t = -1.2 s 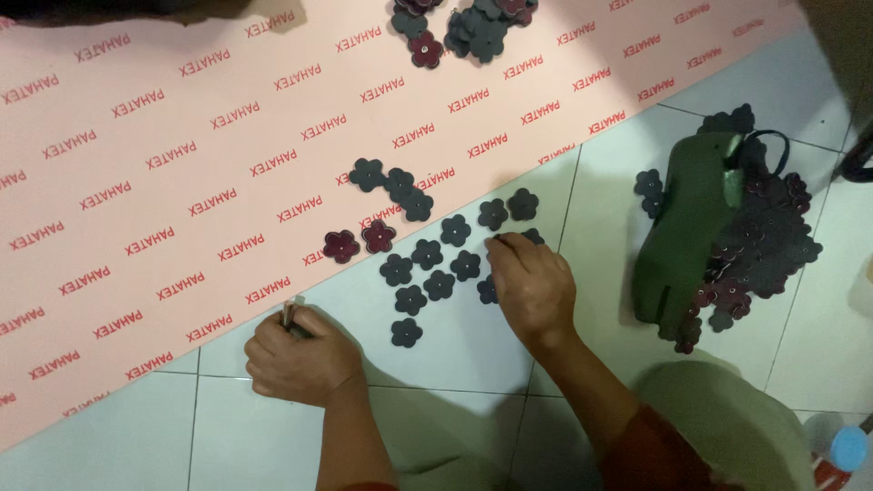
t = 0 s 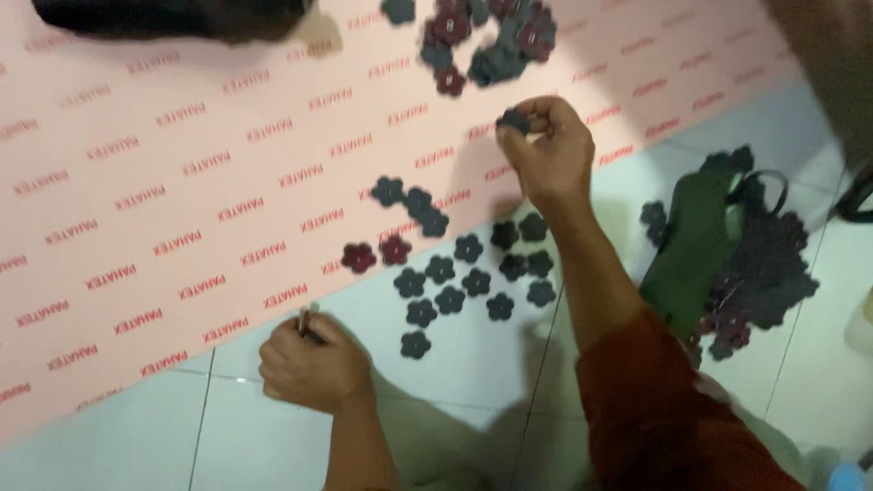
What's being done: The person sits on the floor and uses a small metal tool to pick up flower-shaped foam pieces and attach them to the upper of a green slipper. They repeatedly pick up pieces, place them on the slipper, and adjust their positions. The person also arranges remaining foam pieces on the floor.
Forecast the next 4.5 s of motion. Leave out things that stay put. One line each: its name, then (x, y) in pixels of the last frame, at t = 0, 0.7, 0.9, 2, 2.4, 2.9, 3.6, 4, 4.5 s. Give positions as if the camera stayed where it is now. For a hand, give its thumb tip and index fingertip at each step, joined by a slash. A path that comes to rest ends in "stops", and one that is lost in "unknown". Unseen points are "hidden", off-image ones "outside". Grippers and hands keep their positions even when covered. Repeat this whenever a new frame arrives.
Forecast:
dark gray foam flower: (513, 123) (489, 331) (502, 306) (505, 304) (515, 298) stops
maroon foam flower with stud: hidden hidden hidden hidden hidden (536, 30) (523, 103) (440, 208) (440, 208)
maroon foam flower with stud: hidden hidden hidden hidden hidden hidden (529, 105) (472, 223) (472, 223)
right hand: (496, 137)/(508, 119) (477, 333)/(477, 318) (472, 332)/(473, 326) (487, 326)/(487, 321) (497, 323)/(499, 317) (521, 140)/(526, 131) (548, 114)/(546, 103) (489, 323)/(482, 300) (478, 332)/(477, 324)

